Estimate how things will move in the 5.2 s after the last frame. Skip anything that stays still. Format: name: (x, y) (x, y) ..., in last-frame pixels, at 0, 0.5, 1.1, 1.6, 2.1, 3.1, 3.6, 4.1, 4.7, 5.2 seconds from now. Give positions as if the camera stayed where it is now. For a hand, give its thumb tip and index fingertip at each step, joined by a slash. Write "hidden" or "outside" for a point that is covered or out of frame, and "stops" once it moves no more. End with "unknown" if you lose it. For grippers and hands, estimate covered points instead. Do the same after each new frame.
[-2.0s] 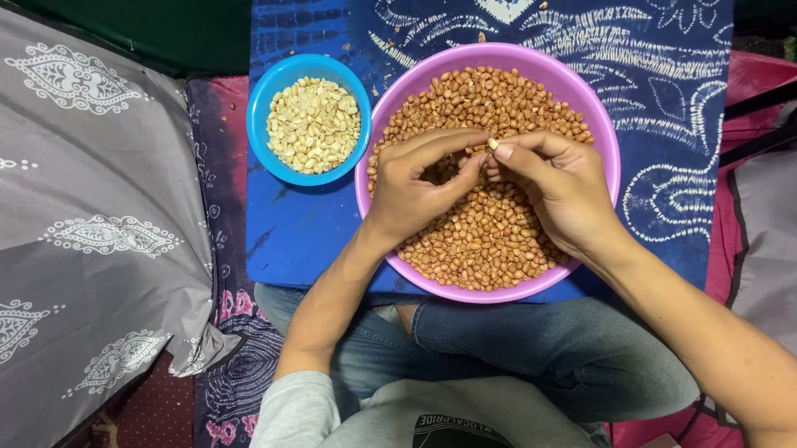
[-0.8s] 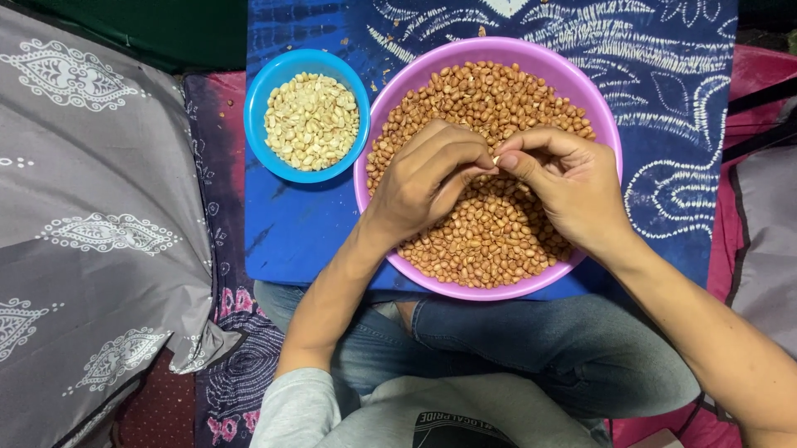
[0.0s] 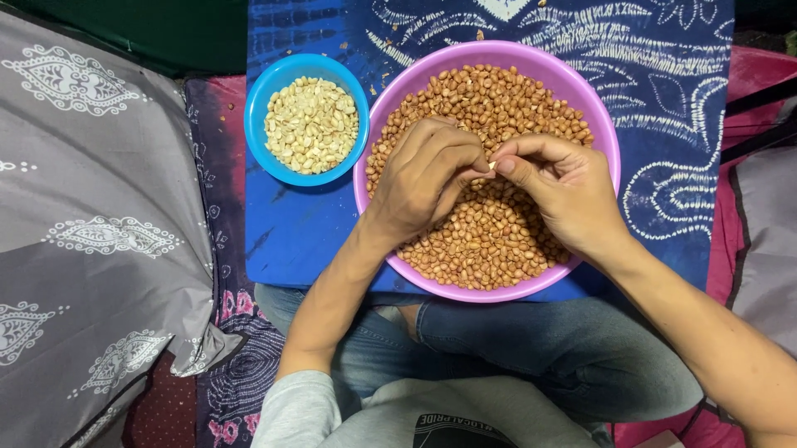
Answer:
left hand: (488, 170)/(486, 157) (488, 178)/(482, 160) (491, 178)/(487, 161) (491, 182)/(486, 162) (487, 181)/(485, 165) (482, 174)/(468, 181) (487, 173)/(473, 177) (490, 174)/(470, 179) (482, 171)/(490, 161) (509, 177)/(518, 97)
right hand: (505, 166)/(499, 159) (500, 165)/(498, 157) (499, 161)/(494, 151) (497, 165)/(493, 155) (497, 169)/(491, 159) (494, 170)/(492, 164) (499, 161)/(494, 156) (494, 169)/(490, 166) (512, 158)/(507, 153) (522, 131)/(511, 113)

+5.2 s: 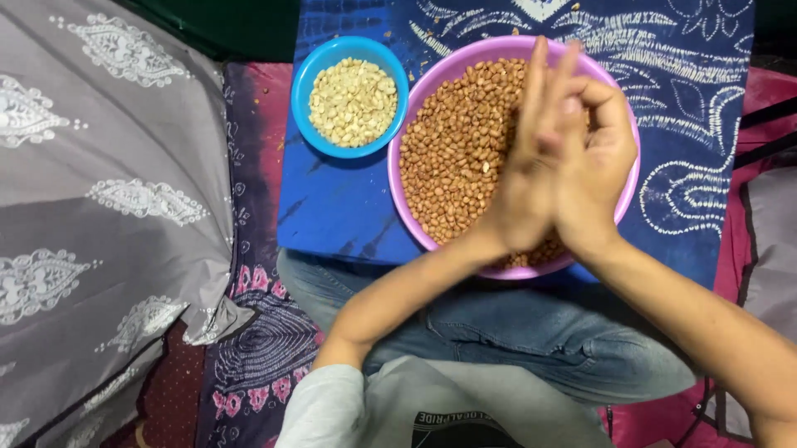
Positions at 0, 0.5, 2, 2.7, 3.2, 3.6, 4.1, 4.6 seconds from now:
brown-skinned peanut: hidden hidden hidden (488, 155) (500, 143) (513, 133) (518, 127) (518, 135)
left hand: (556, 126)/(571, 54) (485, 191)/(495, 125) (440, 165)/(447, 151) (484, 165)/(485, 152) (496, 146)/(503, 138) (509, 129)/(518, 125) (517, 136)/(516, 116) (517, 139)/(515, 127)
right hand: (564, 97)/(557, 78) (573, 65)/(579, 45) (482, 156)/(468, 142) (493, 166)/(485, 143) (506, 153)/(512, 120) (516, 138)/(534, 103) (526, 127)/(542, 94) (525, 132)/(532, 120)

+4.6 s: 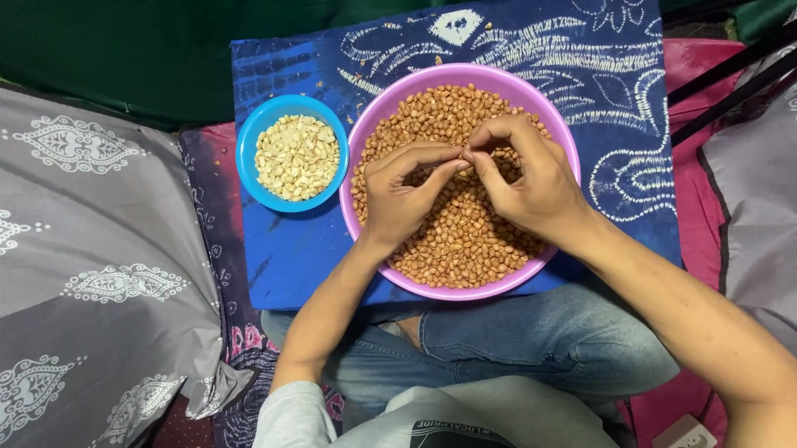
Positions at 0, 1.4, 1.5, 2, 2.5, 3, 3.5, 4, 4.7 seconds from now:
brown-skinned peanut: (464, 157) (467, 164) (466, 165) (463, 165) (459, 160) (446, 144) (459, 163) (466, 162) (467, 164)
left hand: (465, 160)/(460, 150) (465, 169)/(462, 160) (465, 169)/(460, 162) (470, 175)/(460, 161) (466, 172)/(453, 156) (440, 151)/(440, 133) (454, 170)/(456, 156) (458, 170)/(461, 162) (453, 168)/(461, 168)
right hand: (473, 152)/(475, 140) (483, 150)/(488, 146) (482, 152)/(489, 145) (481, 153)/(488, 146) (481, 151)/(489, 141) (473, 169)/(473, 148) (468, 164)/(471, 142) (477, 159)/(477, 125) (481, 159)/(482, 119)

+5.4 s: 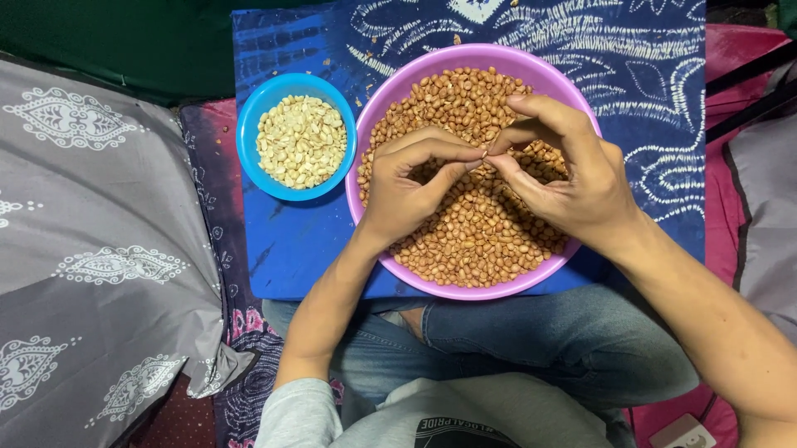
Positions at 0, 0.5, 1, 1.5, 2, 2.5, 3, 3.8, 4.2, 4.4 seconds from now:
left hand: (472, 161)/(478, 156) (467, 168)/(477, 155) (462, 168)/(479, 157) (463, 169)/(478, 156) (463, 170)/(477, 158) (464, 169)/(477, 157) (464, 170)/(475, 154) (459, 171)/(479, 161) (466, 175)/(481, 162) (469, 174)/(481, 160)
right hand: (502, 149)/(518, 97) (497, 161)/(516, 91) (502, 160)/(513, 94) (499, 160)/(517, 95) (501, 159)/(516, 99) (499, 161)/(508, 120) (495, 164)/(501, 149) (499, 162)/(497, 148) (504, 164)/(501, 150) (506, 163)/(503, 149)

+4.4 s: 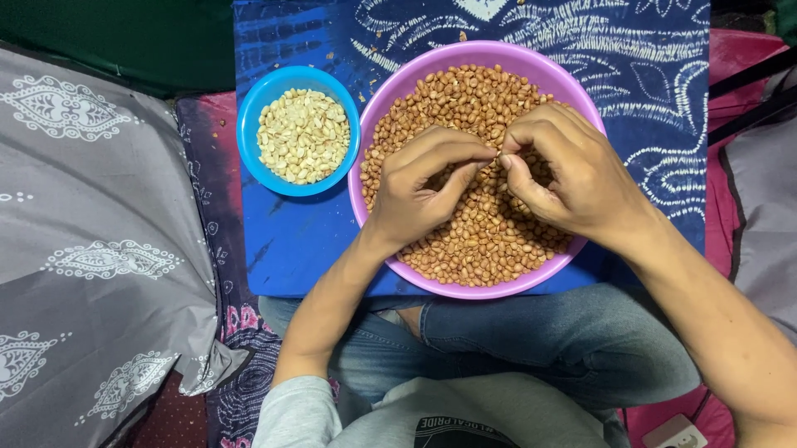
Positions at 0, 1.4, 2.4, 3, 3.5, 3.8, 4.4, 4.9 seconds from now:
brown-skinned peanut: (497, 153) (489, 150) (491, 150) (482, 155) stops
left hand: (475, 171)/(489, 157) (474, 166)/(476, 149) (477, 161)/(478, 143) (464, 152)/(474, 152) (465, 158)/(479, 158) (463, 166)/(479, 152) (467, 160)/(470, 151) (462, 167)/(473, 155)
right hand: (513, 161)/(510, 147) (501, 160)/(498, 148) (505, 149)/(501, 147) (491, 160)/(494, 153) (493, 157)/(490, 157) stops

